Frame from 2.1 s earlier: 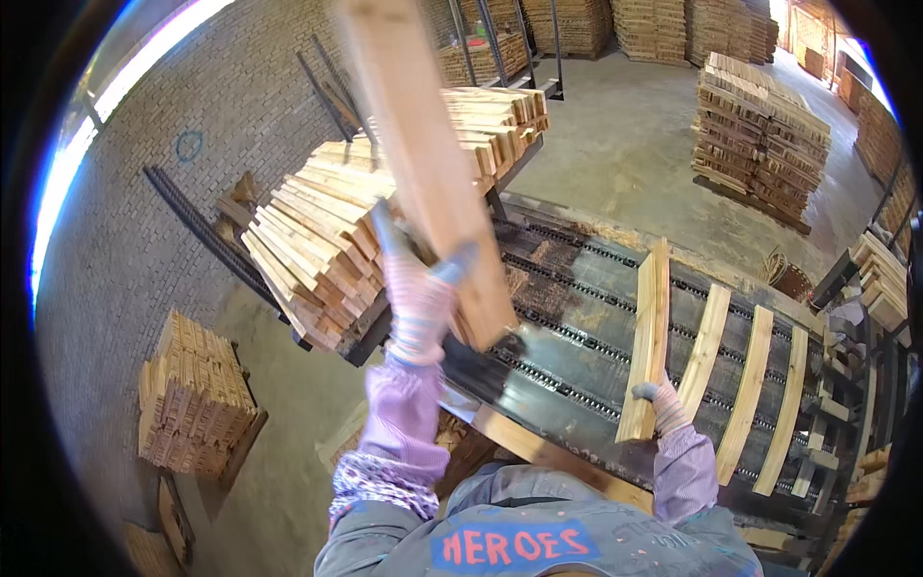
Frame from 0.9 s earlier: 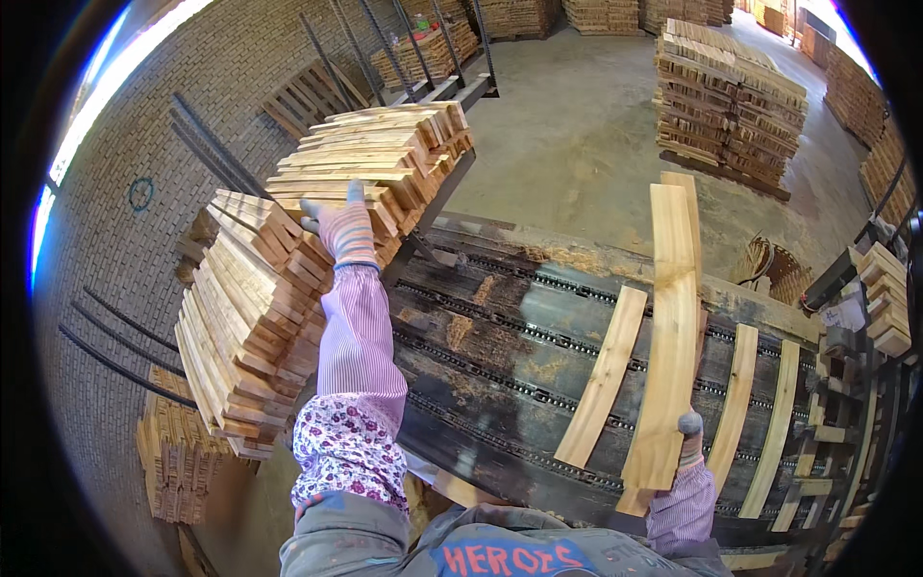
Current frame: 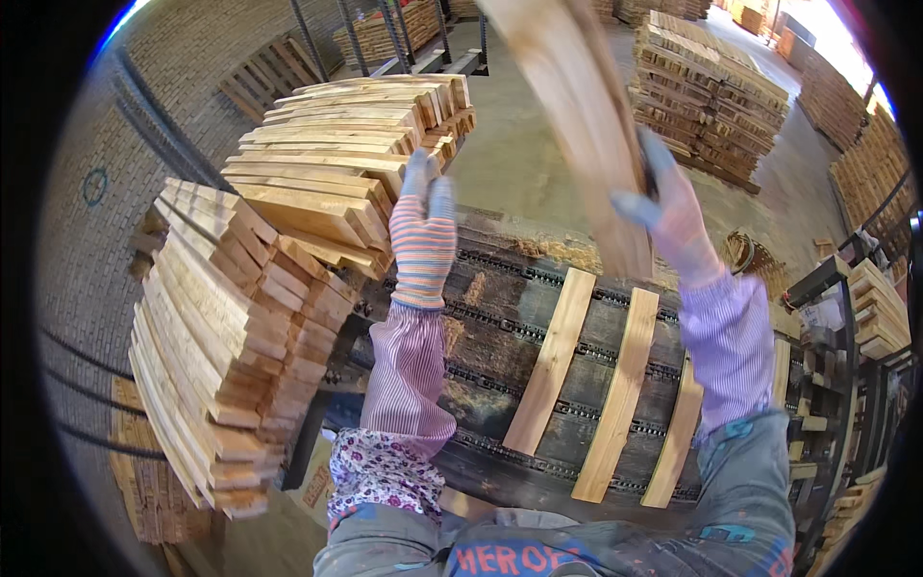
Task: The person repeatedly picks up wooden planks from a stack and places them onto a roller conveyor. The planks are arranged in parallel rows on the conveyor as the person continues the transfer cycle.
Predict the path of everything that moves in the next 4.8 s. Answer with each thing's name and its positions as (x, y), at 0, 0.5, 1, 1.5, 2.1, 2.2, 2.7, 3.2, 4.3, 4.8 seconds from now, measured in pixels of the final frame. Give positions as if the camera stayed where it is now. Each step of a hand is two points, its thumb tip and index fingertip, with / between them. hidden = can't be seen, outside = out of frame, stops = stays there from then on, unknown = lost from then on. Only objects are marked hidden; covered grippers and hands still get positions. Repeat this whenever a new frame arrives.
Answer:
pair of long wooden planks: (580, 108) (494, 79) (432, 65) (388, 60) stops
small bunch of wooden planks: (549, 361) (535, 345) (559, 341) (537, 380) (487, 424) (483, 419) (508, 393) (587, 367) (611, 481) (93, 324)
tan wooden plank: (617, 394) (617, 394) (617, 394) (526, 370) hidden hidden hidden hidden hidden hidden
light wooden plank: (678, 426) (678, 426) (678, 426) (662, 443) (263, 145) (234, 160) hidden hidden hidden hidden
pale yellow wooden plank: hidden hidden (695, 410) (695, 410) (695, 410) (695, 410) (695, 410) (659, 414) hidden hidden
left hand: (448, 179)/(422, 153) (542, 400)/(528, 359) (556, 381)/(546, 345) (523, 412)/(511, 371) (471, 426)/(506, 421) (467, 423)/(505, 418) (490, 412)/(515, 393) (562, 442)/(555, 385) (591, 524)/(592, 492) (147, 500)/(127, 470)
right hand: (613, 195)/(634, 123) (449, 76)/(445, 41) (666, 416)/(682, 382) (625, 435)/(627, 402) (355, 215)/(343, 148) (319, 197)/(294, 153) (641, 331)/(659, 280) (624, 467)/(658, 441) (623, 496)/(587, 478) (161, 420)/(151, 210)

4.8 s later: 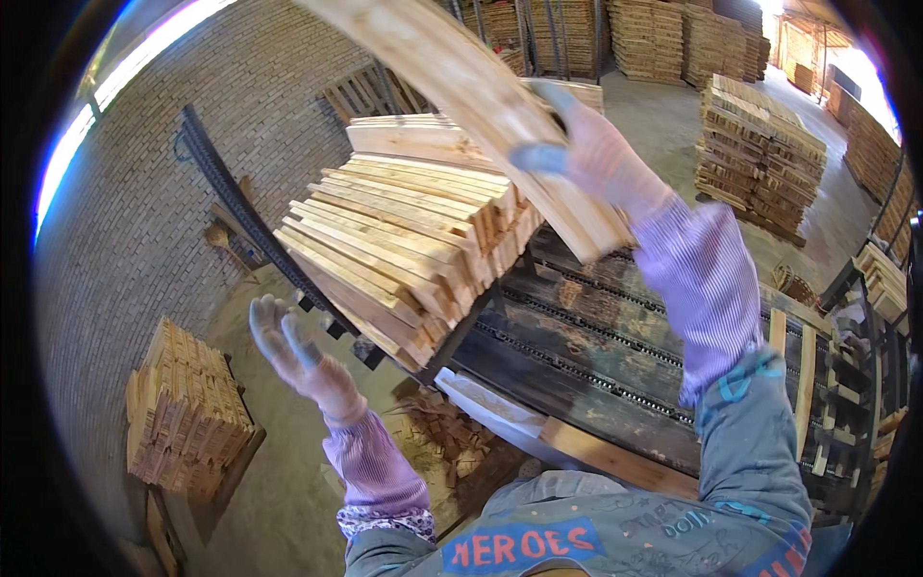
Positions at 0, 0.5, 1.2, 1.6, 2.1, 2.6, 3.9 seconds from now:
small bunch of wooden planks: (483, 101) (400, 146) (435, 141) (435, 141) (435, 141) (435, 141) hidden
bunch of pale wooden planks: hidden hidden (673, 344) (686, 311) (696, 307) (681, 375) (711, 373)
left hand: (295, 313)/(266, 295) (357, 292)/(323, 258) (455, 526)/(505, 542) outside (657, 551)/(677, 553) (662, 401)/(665, 410) (681, 412)/(679, 410)
right hand: (508, 162)/(535, 87) (420, 180)/(448, 136) (644, 391)/(681, 374) (670, 367)/(697, 351) (672, 354)/(701, 336) (672, 397)/(666, 399) (693, 427)/(696, 400)

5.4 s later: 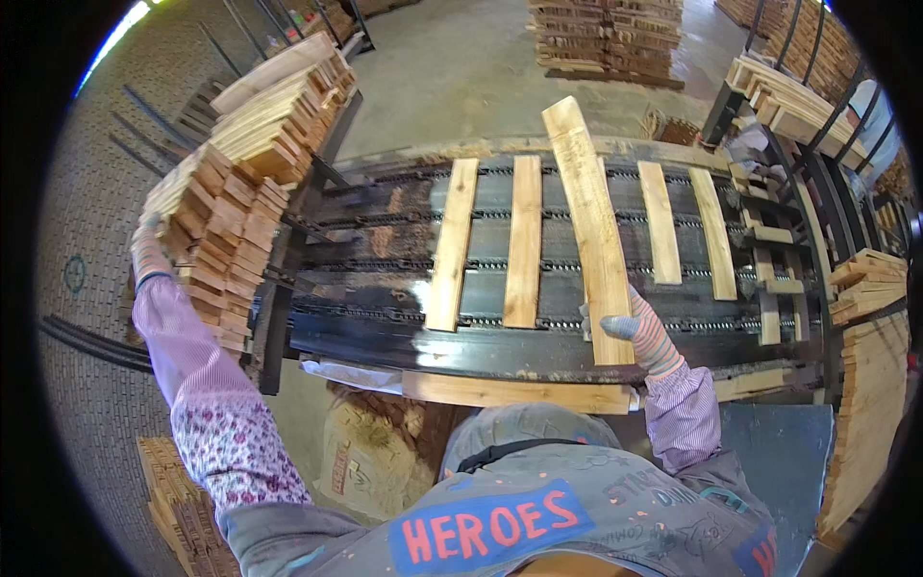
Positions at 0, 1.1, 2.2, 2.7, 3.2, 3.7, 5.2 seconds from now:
knotty wooden plank: (591, 231) (433, 85) hidden hidden hidden hidden hidden
few yellowish wooden planks: (453, 242) (456, 215) (497, 240) (673, 253) (689, 247) (696, 269) hidden
thin bundle of wooden planks: hidden hidden (446, 224) (438, 219) (484, 183) (506, 182) (425, 197)
left hand: (156, 210)/(157, 225) (471, 303)/(450, 262) (487, 308)/(501, 315) (437, 291)/(426, 265) (491, 246)/(468, 216) (507, 245)/(482, 210) (420, 266)/(452, 254)
right hand: (605, 323)/(593, 285) (457, 169)/(466, 131) (501, 272)/(503, 255) (663, 288)/(687, 264) (686, 316)/(714, 287) (602, 326)/(632, 287) (565, 266)/(603, 224)

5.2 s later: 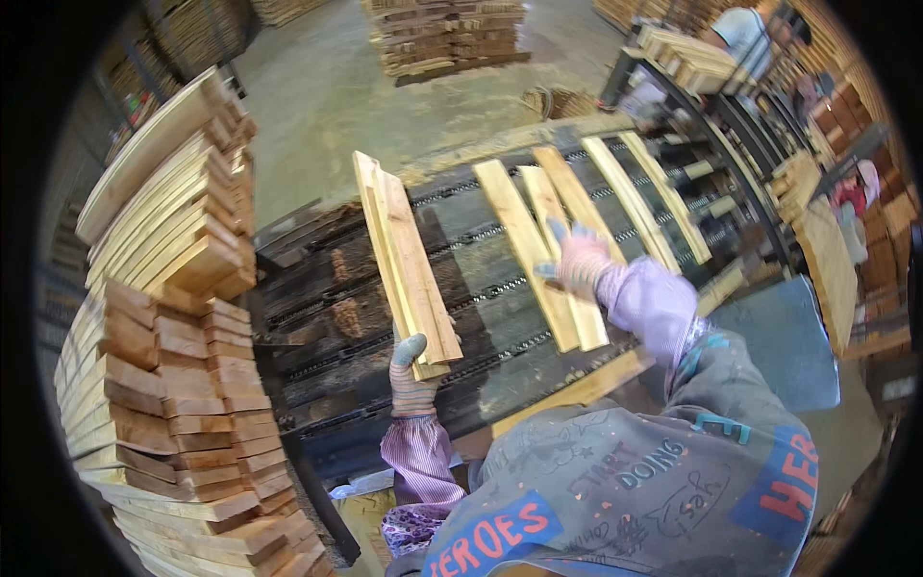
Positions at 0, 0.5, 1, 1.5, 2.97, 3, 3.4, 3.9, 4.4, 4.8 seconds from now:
thin bundle of wooden planks: (404, 263) (494, 272) (532, 273) (643, 275) (586, 241) (595, 236) (602, 211) (651, 221) (664, 243) (673, 245)
short pale wooden plank: (562, 257) (525, 239) (596, 217) hidden hidden hidden hidden hidden hidden hidden
thick bundle of wooden planks: hidden hidden hidden hidden (614, 221) (615, 219) (663, 208) (661, 221) (663, 233) (666, 237)
left hand: (417, 338)/(431, 309) (490, 337)/(486, 319) (541, 340)/(516, 313) (652, 327)/(619, 310) (598, 326)/(557, 300) (608, 315)/(564, 290) (617, 294)/(583, 252) (656, 286)/(620, 261) (674, 312)/(642, 286) (679, 317)/(645, 284)
right hand: (538, 272)/(553, 220) (515, 325)/(513, 274) (616, 292)/(601, 238) (624, 288)/(593, 302) (628, 273)/(637, 223) (627, 276)/(636, 222) (672, 266)/(686, 218) (667, 259)/(674, 221) (667, 282)/(669, 233) (668, 281)/(673, 229)

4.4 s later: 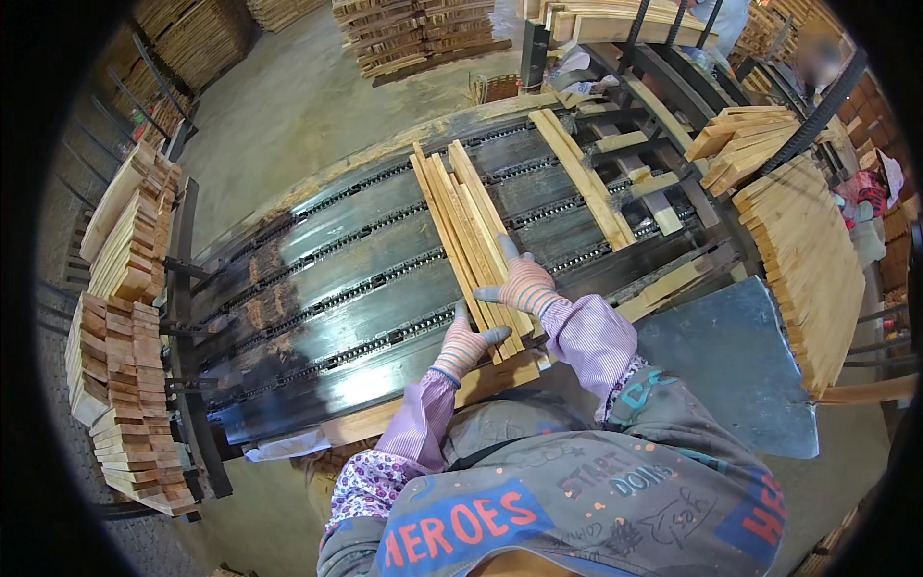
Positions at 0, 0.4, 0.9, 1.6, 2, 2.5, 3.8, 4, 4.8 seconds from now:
thin bundle of wooden planks: (459, 252) (455, 255) (440, 255) (399, 276) (382, 283) (343, 292) (332, 392) (319, 394) (176, 265)
thick bundle of wooden planks: (487, 238) (490, 242) (490, 240) (434, 262) (415, 274) (388, 278) (112, 416) (116, 411) (110, 418)
left hand: (505, 330)/(477, 296) (498, 338)/(469, 296) (447, 330)/(445, 288) (444, 357)/(431, 327) (412, 367)/(413, 346) (376, 379)/(368, 350) (346, 435)/(329, 404) (335, 434)/(310, 400) (240, 378)/(248, 371)
right hand: (480, 297)/(508, 237) (484, 295)/(513, 231) (491, 290)/(513, 235) (430, 325)/(450, 269) (410, 332)/(428, 269) (372, 340)/(395, 274) (99, 445)/(76, 412) (111, 440)/(87, 405) (218, 353)/(218, 331)

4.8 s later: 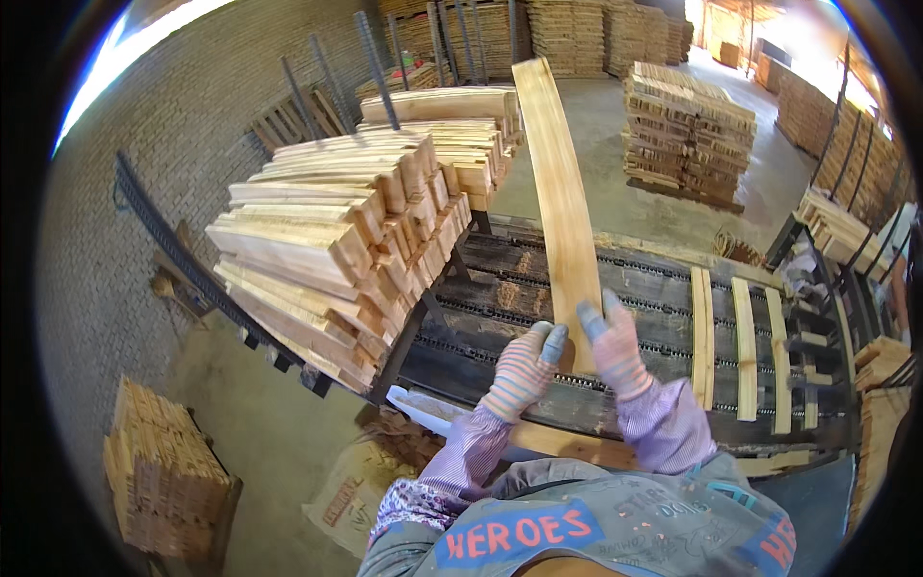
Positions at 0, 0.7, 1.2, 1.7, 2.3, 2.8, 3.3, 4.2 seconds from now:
thin bundle of wooden planks: (562, 213) (428, 103) (451, 94) stops
pair of pale wooden planks: (702, 335) (702, 335) (702, 335) (640, 298) (645, 327) (604, 210) (311, 287) hidden
light wooden plank: hidden hidden hidden hidden hidden (674, 321) (674, 321) (619, 303)
left hand: (563, 336)/(559, 336) (267, 342)/(261, 330) (261, 333)/(252, 315) (257, 308)/(255, 295) (257, 314)/(257, 302) (282, 300)/(278, 294) (263, 313)/(251, 297) (242, 309)/(229, 294)
right hand: (579, 305)/(576, 290) (484, 92)/(484, 79) (669, 269)/(687, 249) (637, 355)/(661, 336) (648, 353)/(649, 348) (586, 327)/(599, 270) (296, 328)/(284, 292) (594, 363)/(620, 345)

